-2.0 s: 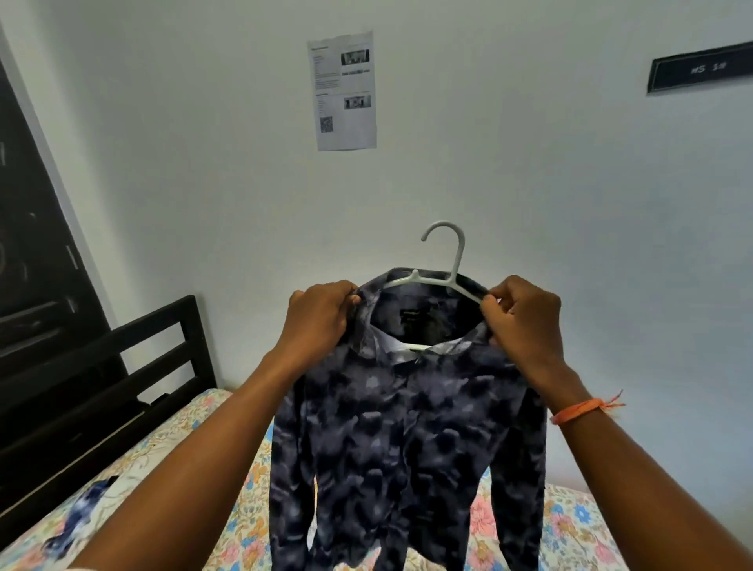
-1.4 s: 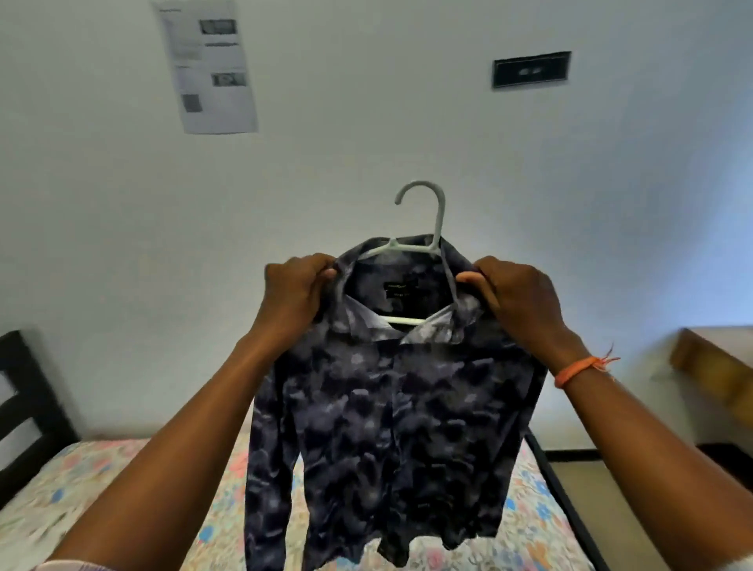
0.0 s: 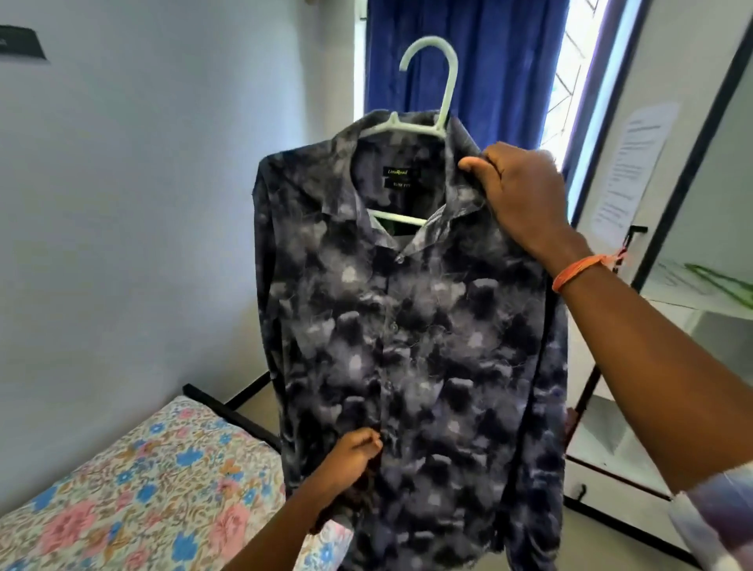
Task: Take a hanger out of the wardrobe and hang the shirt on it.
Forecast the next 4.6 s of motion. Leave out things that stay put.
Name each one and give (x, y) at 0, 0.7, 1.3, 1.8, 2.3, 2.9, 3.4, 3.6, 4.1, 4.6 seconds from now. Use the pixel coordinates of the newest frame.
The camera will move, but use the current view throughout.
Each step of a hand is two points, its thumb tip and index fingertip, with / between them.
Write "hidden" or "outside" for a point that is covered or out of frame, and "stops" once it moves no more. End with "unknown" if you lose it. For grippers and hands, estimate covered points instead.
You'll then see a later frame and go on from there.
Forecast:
dark grey patterned shirt: (412, 353) (531, 332) (692, 305) outside outside outside outside outside outside outside
white plastic hanger: (416, 128) (589, 134) outside outside outside outside outside outside outside outside
left hand: (379, 445)/(377, 455) (496, 474)/(480, 468) (664, 154)/(689, 129) (748, 196)/outside outside outside outside outside outside outside
right hand: (462, 155)/(487, 173) (631, 154)/(646, 165) outside outside outside outside outside outside outside outside

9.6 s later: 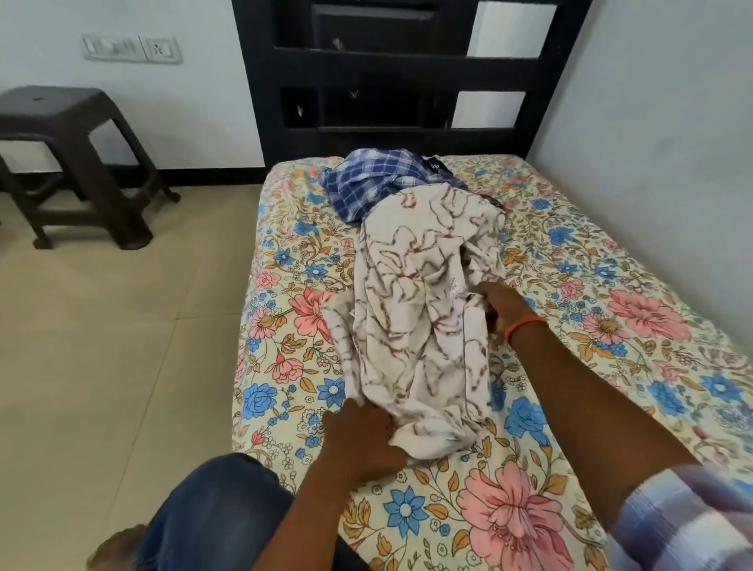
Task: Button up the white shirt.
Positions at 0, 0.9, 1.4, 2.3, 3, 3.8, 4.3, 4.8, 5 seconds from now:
white shirt with brown pattern: (421, 312) (476, 354) (534, 172) (476, 167) (407, 328) (409, 329) (398, 344) (391, 343) (387, 345)
left hand: (407, 456)/(384, 440) (490, 111)/(470, 126) unknown
right hand: (468, 293)/(473, 299) (540, 190)/(534, 147) outside outside (452, 283)/(453, 274) (554, 313)/(546, 322) (419, 418)/(413, 399) (391, 459)/(393, 463) (380, 456)/(377, 449)

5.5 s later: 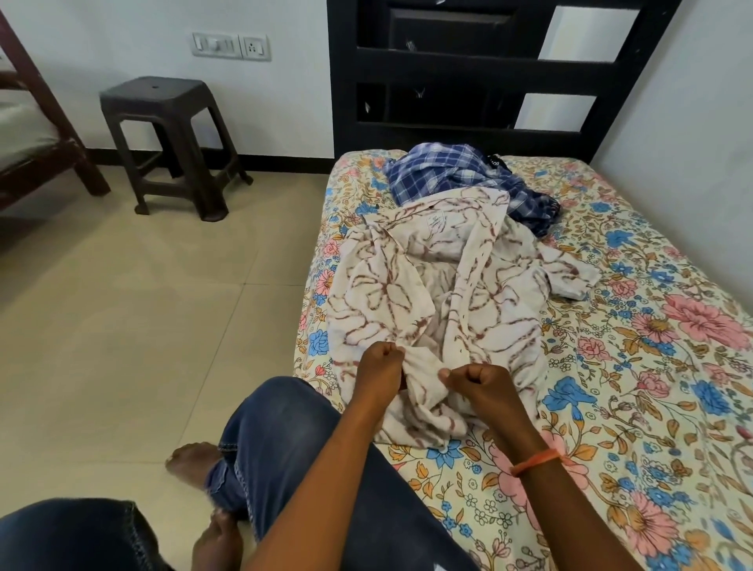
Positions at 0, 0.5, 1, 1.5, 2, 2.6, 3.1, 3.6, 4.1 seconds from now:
left hand: (399, 351)/(407, 359) (375, 334)/(384, 341) (384, 337)/(393, 340) (413, 348)/(413, 350) (426, 359)/(438, 366) (440, 365)/(443, 367) (424, 372)/(425, 380) (417, 376)/(422, 385) (422, 381)/(426, 390)
right hand: (441, 371)/(442, 385) (439, 367)/(431, 388) (423, 375)/(422, 380) (441, 351)/(435, 354) (441, 377)/(436, 386) (446, 380)/(444, 388) (477, 300)/(501, 232) (455, 385)/(455, 349) (509, 455)/(517, 457)

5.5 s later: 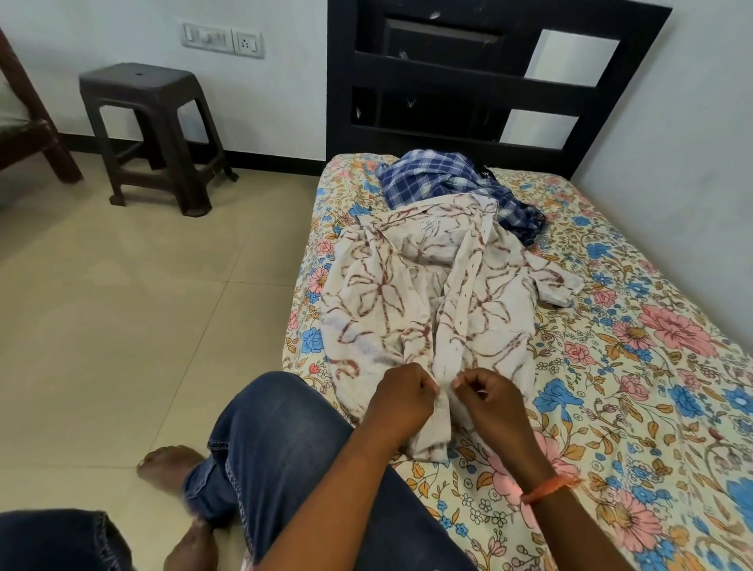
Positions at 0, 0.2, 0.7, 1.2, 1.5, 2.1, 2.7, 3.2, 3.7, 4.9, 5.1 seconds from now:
left hand: (427, 384)/(430, 394) (428, 384)/(433, 399) (422, 381)/(432, 394) (426, 378)/(432, 383) (428, 374)/(434, 381) (435, 377)/(439, 385) (432, 376)/(438, 385) (436, 372)/(442, 380) (447, 381)/(449, 391) (436, 375)/(437, 386) (434, 368)/(434, 389)
right hand: (455, 383)/(451, 388) (446, 388)/(445, 398) (451, 386)/(437, 385) (472, 378)/(468, 381) (450, 385)/(450, 391) (451, 385)/(444, 390) (454, 387)/(447, 394) (445, 395)/(444, 383) (444, 394)/(446, 387) (446, 381)/(443, 384) (451, 387)/(449, 386)

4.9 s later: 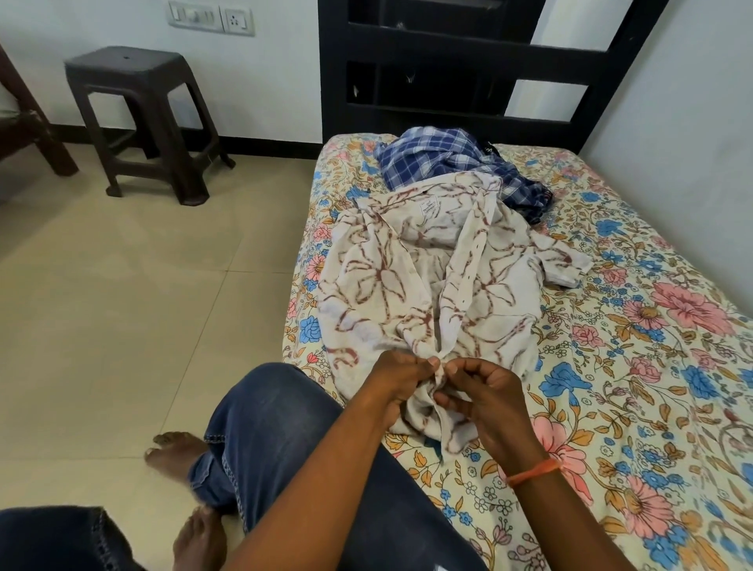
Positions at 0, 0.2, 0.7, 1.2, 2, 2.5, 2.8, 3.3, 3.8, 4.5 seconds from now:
left hand: (437, 363)/(439, 373) (435, 355)/(435, 377) (439, 393)/(431, 376) (425, 342)/(426, 346) (431, 332)/(439, 335) (432, 340)/(441, 347) (427, 344)/(439, 352) (434, 343)/(444, 346) (435, 339)/(440, 340) (432, 346)/(444, 355)
right hand: (448, 368)/(444, 372) (453, 375)/(450, 374) (445, 344)/(452, 339) (464, 351)/(469, 346) (458, 337)/(456, 339) (455, 341)/(452, 340) (447, 346)/(448, 344) (448, 353)/(446, 350) stops

